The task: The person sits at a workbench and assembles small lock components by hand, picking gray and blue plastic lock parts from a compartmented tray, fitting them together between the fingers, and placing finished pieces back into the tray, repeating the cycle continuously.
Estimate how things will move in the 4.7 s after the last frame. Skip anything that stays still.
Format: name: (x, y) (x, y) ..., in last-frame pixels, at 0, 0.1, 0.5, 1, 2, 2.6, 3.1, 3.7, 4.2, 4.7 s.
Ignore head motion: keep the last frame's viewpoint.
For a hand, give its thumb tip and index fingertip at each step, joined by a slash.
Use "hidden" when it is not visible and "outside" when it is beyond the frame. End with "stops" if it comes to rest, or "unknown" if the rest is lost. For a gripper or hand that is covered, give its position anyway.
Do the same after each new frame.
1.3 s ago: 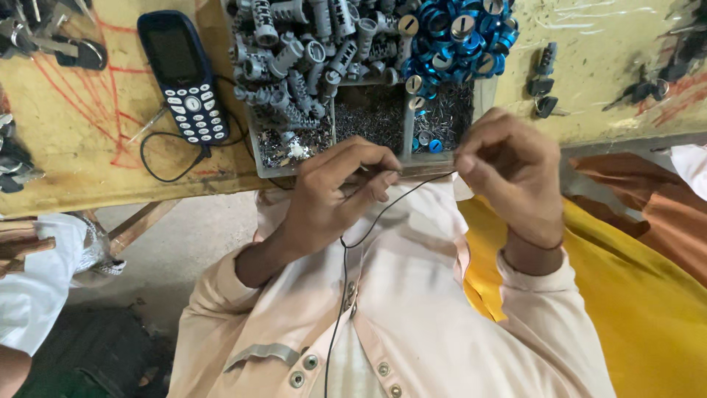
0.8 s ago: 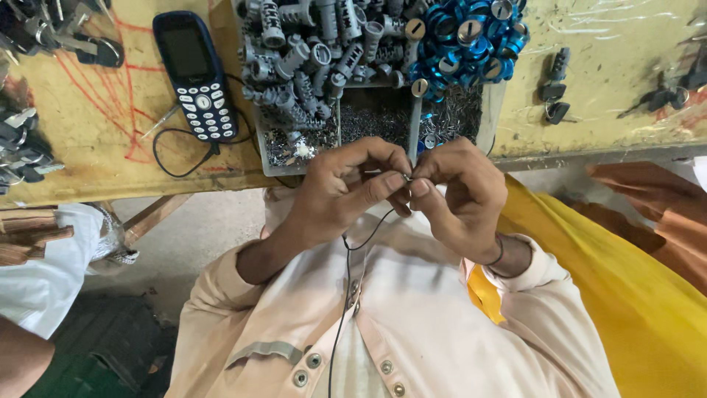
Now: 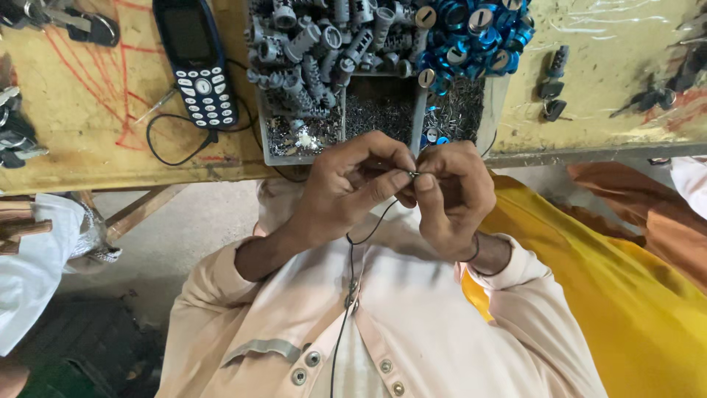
gray plastic lock cylinder: hidden hidden hidden hidden (389, 30) (419, 170) (406, 171) (395, 181) (377, 168) (397, 149)
tiny metal lock part with spring: (413, 174) (412, 172) (413, 171) (409, 167) (400, 162) hidden hidden hidden hidden hidden
left hand: (398, 177)/(405, 166) (399, 175)/(405, 164) (400, 176)/(406, 163) (396, 172)/(402, 159) (391, 165)/(397, 155) (396, 178)/(400, 173) (395, 179)/(389, 178) (396, 193)/(396, 172) (375, 176)/(381, 168) (377, 178)/(396, 154)
right hand: (426, 173)/(430, 165) (424, 172)/(429, 163) (424, 173)/(428, 163) (420, 169)/(424, 161) (414, 37)/(413, 16) (424, 169)/(416, 148) (436, 168)/(410, 161) (446, 189)/(444, 157) (437, 150)/(445, 144) (446, 152)/(436, 124)

